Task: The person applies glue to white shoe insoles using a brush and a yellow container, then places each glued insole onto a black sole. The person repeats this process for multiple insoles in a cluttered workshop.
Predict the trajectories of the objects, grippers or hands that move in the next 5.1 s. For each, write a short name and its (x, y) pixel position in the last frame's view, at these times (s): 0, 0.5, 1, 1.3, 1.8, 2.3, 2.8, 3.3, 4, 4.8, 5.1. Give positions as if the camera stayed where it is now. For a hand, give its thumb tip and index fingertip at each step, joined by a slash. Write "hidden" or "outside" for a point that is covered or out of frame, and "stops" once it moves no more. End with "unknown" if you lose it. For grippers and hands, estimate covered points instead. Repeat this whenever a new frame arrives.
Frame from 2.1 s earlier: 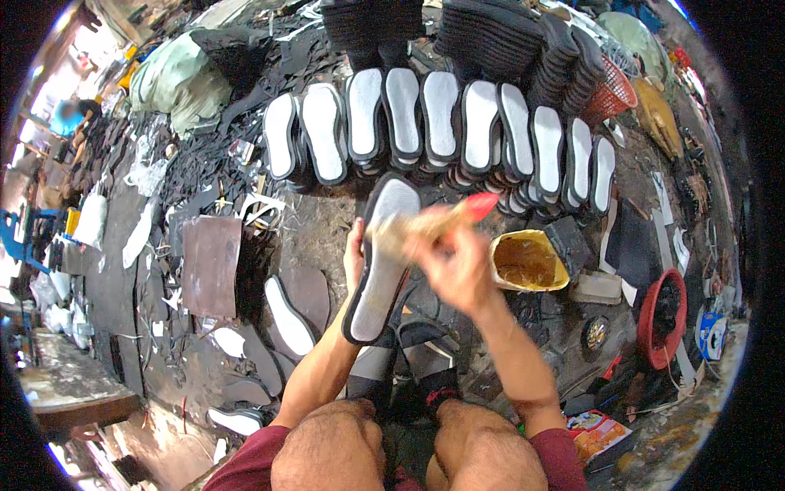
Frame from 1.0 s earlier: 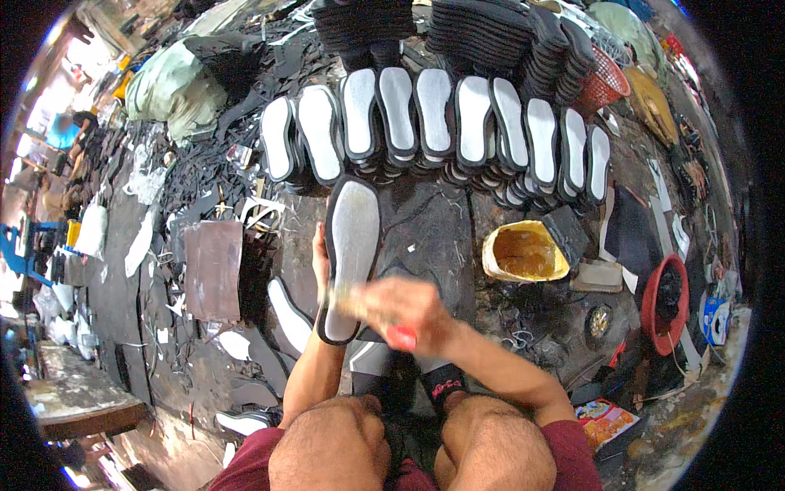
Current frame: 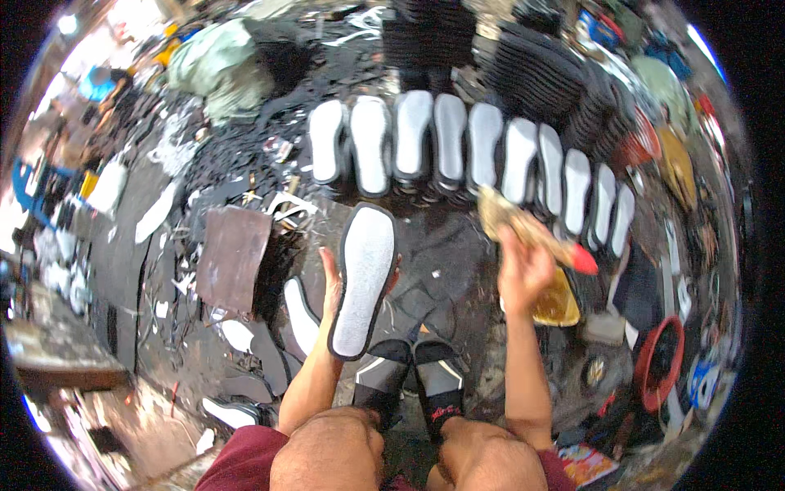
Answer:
glue brush with red-tipped handle: (534, 233) (555, 310) (555, 313) (560, 320) (563, 318) (598, 323) (552, 295) (569, 349) (480, 262) (427, 338) (457, 284)
black sole with white insole: (364, 280) (322, 144) (322, 144) (344, 129) (329, 129) stops
black sole with white insole: (300, 317) (300, 317) (300, 317) (300, 317) (302, 319) (401, 282) (436, 283) (443, 279) (450, 269) (405, 276) (402, 267)
left hand: (320, 248)/(375, 239) (292, 144)/(310, 154) (277, 214)/(278, 210) (316, 132)/(324, 147) (309, 311)/(274, 299) (383, 300)/(394, 288) (417, 276)/(403, 254) (399, 274)/(439, 239) (412, 254)/(447, 245) (372, 230)/(402, 225) (360, 225)/(409, 221)
right hand: (499, 233)/(509, 217) (530, 308)/(542, 296) (534, 309)/(546, 297) (537, 315)/(549, 304) (550, 317)/(559, 307) (583, 317)/(592, 308) (549, 297)/(558, 295) (562, 350)/(570, 345) (456, 288)/(470, 262) (414, 342)/(415, 332) (430, 308)/(433, 292)

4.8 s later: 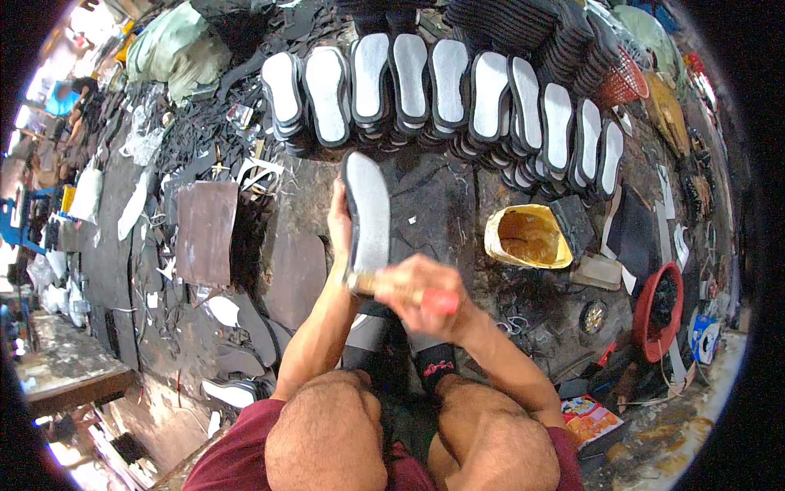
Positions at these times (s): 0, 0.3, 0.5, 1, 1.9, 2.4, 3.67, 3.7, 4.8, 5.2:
glue brush with red-tipped handle: (399, 290) (426, 228) (411, 257) (433, 152) (462, 205) (536, 251) (532, 265) (533, 266) (534, 273) (544, 273)
black sole with white insole: (282, 88) (282, 88) (282, 88) (282, 88) (282, 88) (282, 88) (294, 91) (293, 91) (327, 78) (327, 78)
black sole with white insole: (367, 223) (362, 213) (370, 225) (366, 231) (337, 220) (315, 107) (334, 131) stops
left hand: (334, 180)/(367, 172) (319, 177)/(372, 166) (324, 188)/(371, 181) (318, 199)/(364, 189) (298, 191)/(353, 178) (266, 91)/(318, 92) (275, 118)/(298, 98) (271, 121)/(294, 99) (310, 249)/(297, 236) (382, 237)/(356, 213)
right hand: (384, 295)/(383, 284) (398, 256)/(400, 237) (389, 279)/(388, 261) (403, 177)/(417, 159) (430, 233)/(441, 204) (527, 257)/(540, 236) (515, 271)/(531, 252) (514, 271)/(531, 252) (513, 276)/(528, 254) (531, 280)/(546, 259)

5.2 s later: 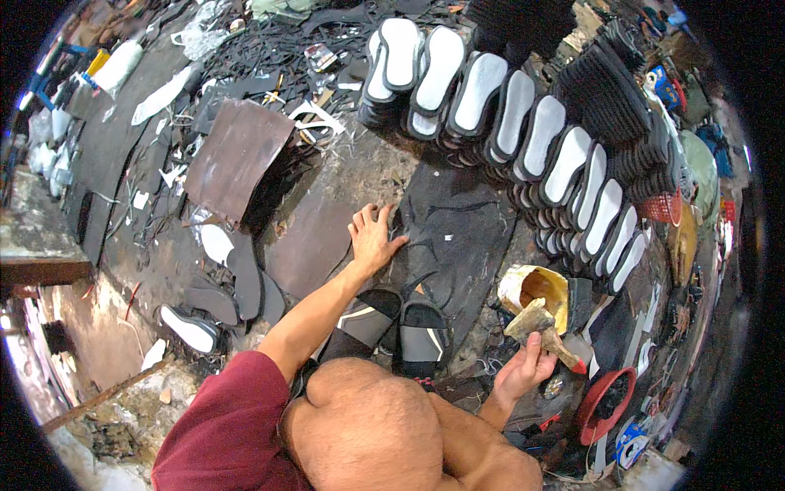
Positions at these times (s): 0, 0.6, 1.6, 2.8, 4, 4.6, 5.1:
glue brush with red-tipped handle: (546, 334) (540, 320) (548, 323) (549, 351) (528, 272) (551, 286) (552, 267)
black sole with white insole: hidden hidden hidden (400, 217) (466, 271) (460, 298) (462, 292)
black sole with white insole: (189, 329) (189, 329) (181, 316) (361, 218) (373, 230) stops
bunch of black soles with white insoles: hidden hidden (187, 336) (366, 255) (448, 242) stops
loose black sole with white face: (245, 275) (242, 269) hidden hidden (286, 253) stops
left hand: (405, 237)/(391, 204) (268, 270)/(223, 266) (228, 306)/(182, 301) (394, 245)/(406, 233) (468, 280)/(467, 232) (463, 297)/(463, 273) (458, 291)/(459, 269)
right hand: (534, 336)/(551, 323) (532, 321)/(541, 309) (537, 320)/(544, 312) (542, 347)/(556, 338) (484, 258)/(510, 267) (491, 278)/(527, 287) (494, 262)/(545, 264)

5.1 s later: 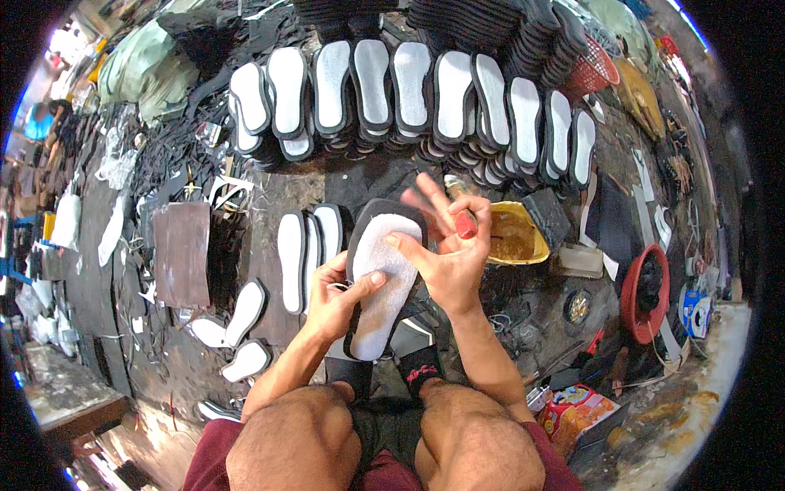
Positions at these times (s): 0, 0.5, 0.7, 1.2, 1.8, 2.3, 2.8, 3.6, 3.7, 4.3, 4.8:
glue brush with red-tipped handle: (460, 206) (434, 216) (436, 222) (504, 175) (475, 203) (464, 235) (472, 208) (445, 206) (455, 206) (529, 250) (573, 275)
black sole with white insole: (383, 277) (387, 281) (382, 286) (426, 233) (374, 225) (404, 261) (393, 283) (393, 286) (402, 301) (385, 265) (364, 262)
left hand: (382, 278)/(380, 255) (364, 258)/(366, 239) (362, 255)/(361, 236) (403, 296)/(405, 278) (418, 315)/(416, 303) (404, 251)/(392, 213) (399, 259)/(391, 232) (403, 268)/(401, 247) (409, 271)/(405, 251) (368, 236)/(355, 219) (332, 304)/(355, 297)
right hand: (395, 235)/(449, 208) (388, 243)/(432, 220) (386, 240)/(425, 231) (459, 158)/(487, 166) (424, 221)/(463, 210) (407, 230)/(441, 229) (408, 240)/(450, 222) (418, 218)/(445, 213) (420, 210)/(447, 213) (491, 249)/(510, 256) (575, 267)/(570, 252)

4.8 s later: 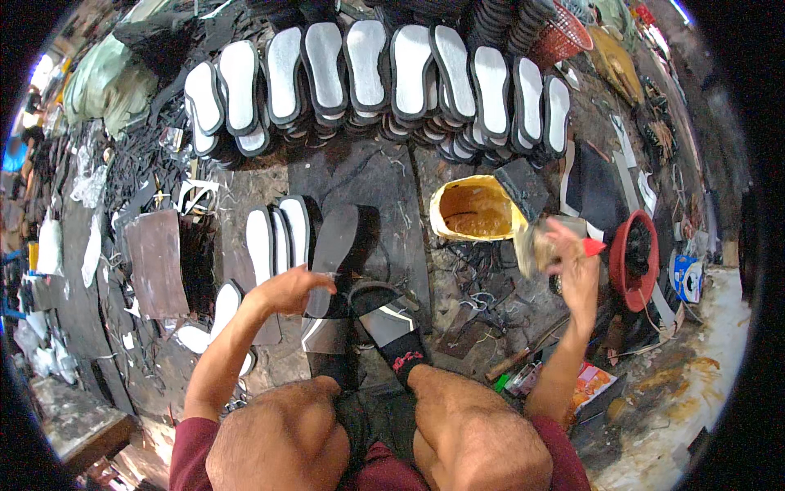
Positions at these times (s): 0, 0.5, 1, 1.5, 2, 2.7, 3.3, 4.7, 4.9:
glue brush with red-tipped handle: (552, 248) (522, 203) (592, 246) (382, 164) (303, 345) (308, 256) (374, 107) (320, 275) (326, 254)
black sole with white insole: (334, 252) (339, 238) (317, 226) (326, 232) (297, 221) (294, 222) (299, 243) (283, 227) (284, 228)
left hand: (306, 299)/(329, 288) (353, 240)/(333, 212) (268, 178)/(333, 170) (274, 187)/(337, 172) (250, 177)/(296, 169) (235, 189)/(299, 169) (242, 208)/(304, 186) (228, 193)/(274, 179) (230, 190)/(270, 177)
right hand: (553, 239)/(547, 224) (510, 203)/(514, 198) (587, 247)/(590, 241) (362, 183)/(367, 167) (318, 337)/(290, 332) (301, 274)/(297, 257) (346, 127)/(353, 110) (306, 288)/(299, 269) (308, 278)/(306, 262)

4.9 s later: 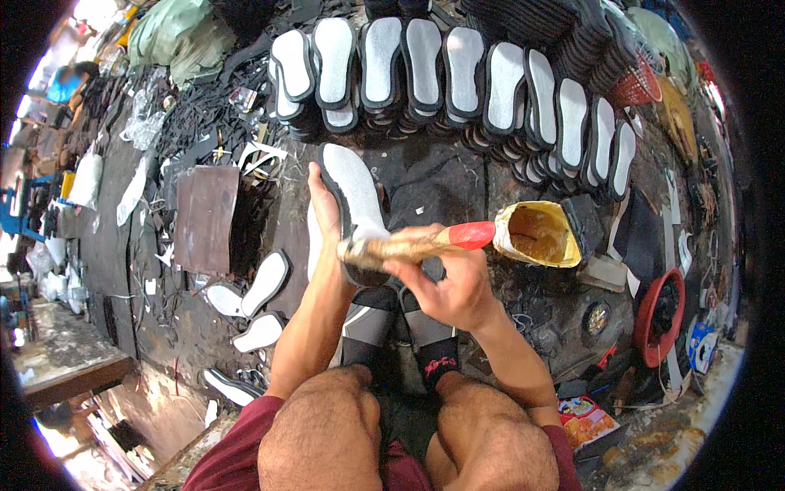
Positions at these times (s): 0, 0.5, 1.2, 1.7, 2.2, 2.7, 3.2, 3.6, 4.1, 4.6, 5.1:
glue brush with red-tipped handle: (415, 245) (465, 192) (427, 223) (422, 192) (381, 243) (417, 282) (553, 261) (575, 270) (555, 232) (565, 294) (666, 218)
black sole with white insole: (356, 211) (369, 201) (324, 196) (364, 194) (350, 198) (334, 199) (373, 191) (384, 52) stops
black sole with white insole: (314, 241) (314, 241) (314, 241) (314, 241) (314, 241) (314, 241) (314, 241) (318, 242) (322, 244) (366, 201) (387, 202)
left hand: (311, 160)/(355, 157) (315, 138)/(372, 130) (267, 156)/(309, 138) (330, 137)/(384, 132) (317, 143)/(364, 142) (300, 166)/(341, 155) (329, 158)/(387, 159) (319, 96)/(354, 94) (325, 231)/(318, 222) (321, 151)/(377, 137) (324, 164)/(399, 146)
right hand: (391, 265)/(394, 249) (426, 214)/(435, 182) (401, 255)/(429, 187) (399, 212)/(405, 187) (368, 254)/(368, 236) (392, 297)/(390, 267) (535, 262)/(541, 242) (573, 271)/(575, 259) (551, 236)/(559, 229) (557, 294)/(567, 292) (656, 220)/(665, 203)

